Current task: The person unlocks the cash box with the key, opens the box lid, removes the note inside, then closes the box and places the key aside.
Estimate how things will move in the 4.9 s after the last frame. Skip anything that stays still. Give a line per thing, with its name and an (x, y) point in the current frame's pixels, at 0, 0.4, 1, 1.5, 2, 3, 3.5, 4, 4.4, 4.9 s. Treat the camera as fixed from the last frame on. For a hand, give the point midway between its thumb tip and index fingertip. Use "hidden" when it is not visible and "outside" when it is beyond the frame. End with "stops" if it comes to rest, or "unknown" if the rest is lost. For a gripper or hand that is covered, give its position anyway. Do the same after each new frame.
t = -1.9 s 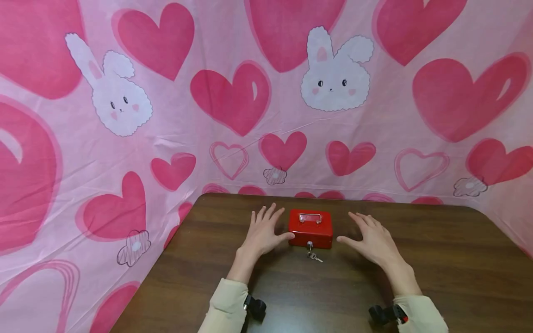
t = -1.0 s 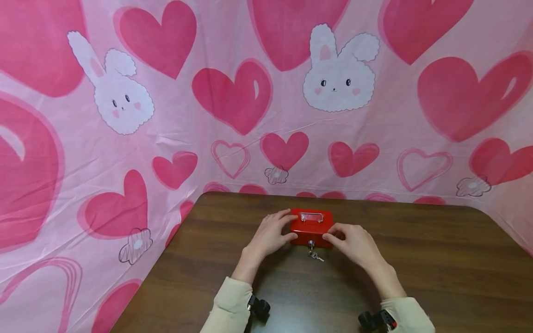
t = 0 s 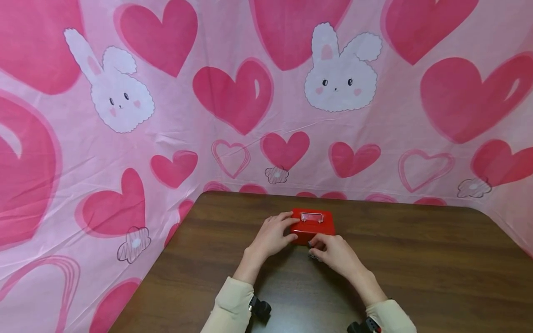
right hand: (310, 253) (311, 252) (314, 252) (313, 254) (316, 250) (335, 232) (336, 239) (335, 239) (335, 238) (335, 232)

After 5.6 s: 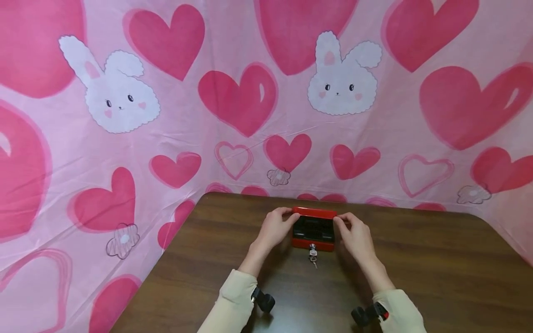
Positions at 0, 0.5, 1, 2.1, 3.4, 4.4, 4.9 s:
red metal cash box: (314, 228) (314, 223) (314, 219) stops
left hand: (297, 214) (299, 208) (302, 203) (291, 222) (298, 232) stops
right hand: (336, 220) (338, 209) (338, 203) (336, 228) (330, 239) (329, 241) (328, 243)

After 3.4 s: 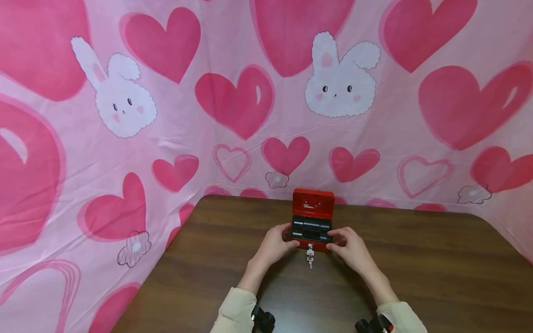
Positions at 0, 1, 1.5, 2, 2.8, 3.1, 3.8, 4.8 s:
black plastic coin tray: (311, 228) (311, 228) (311, 230) (312, 230) (314, 226) (321, 225) (341, 222) (357, 224)
right hand: (330, 242) (328, 244) (327, 245) (328, 244) (333, 239) (341, 237) (362, 235) (381, 236)

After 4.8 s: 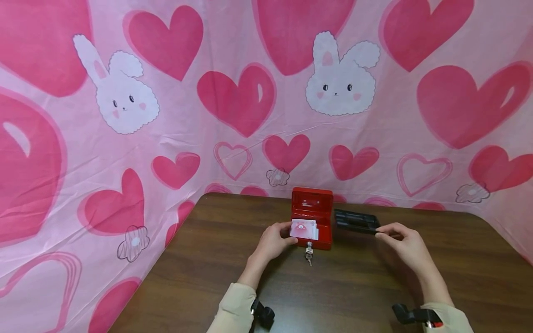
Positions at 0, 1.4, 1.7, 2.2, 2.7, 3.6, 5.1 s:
right hand: (380, 234) (377, 242) (377, 242) (377, 238) (364, 231) (336, 232) (313, 236)

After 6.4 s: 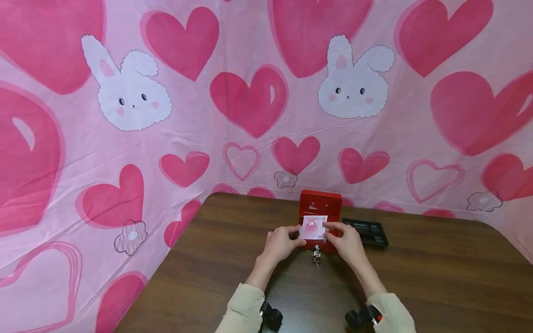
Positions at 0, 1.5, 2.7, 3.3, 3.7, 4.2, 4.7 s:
folded pink banknote: (313, 228) (344, 227) (359, 249) (360, 257) stops
right hand: (326, 230) (358, 228) (372, 247) (372, 257) (372, 263) (372, 264) (368, 249)

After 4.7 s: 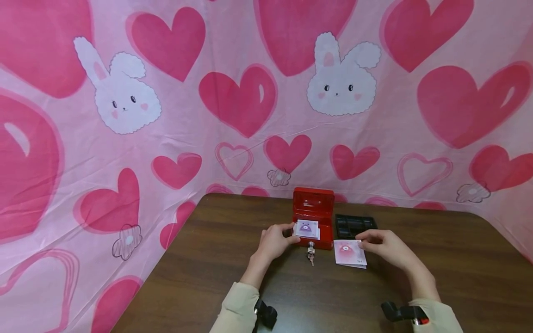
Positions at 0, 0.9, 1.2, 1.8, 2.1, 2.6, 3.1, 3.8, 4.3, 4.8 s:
right hand: (360, 245) (333, 231) (325, 230) (319, 233) (316, 235) (312, 234) (312, 234) (310, 231) (313, 230) (317, 228)

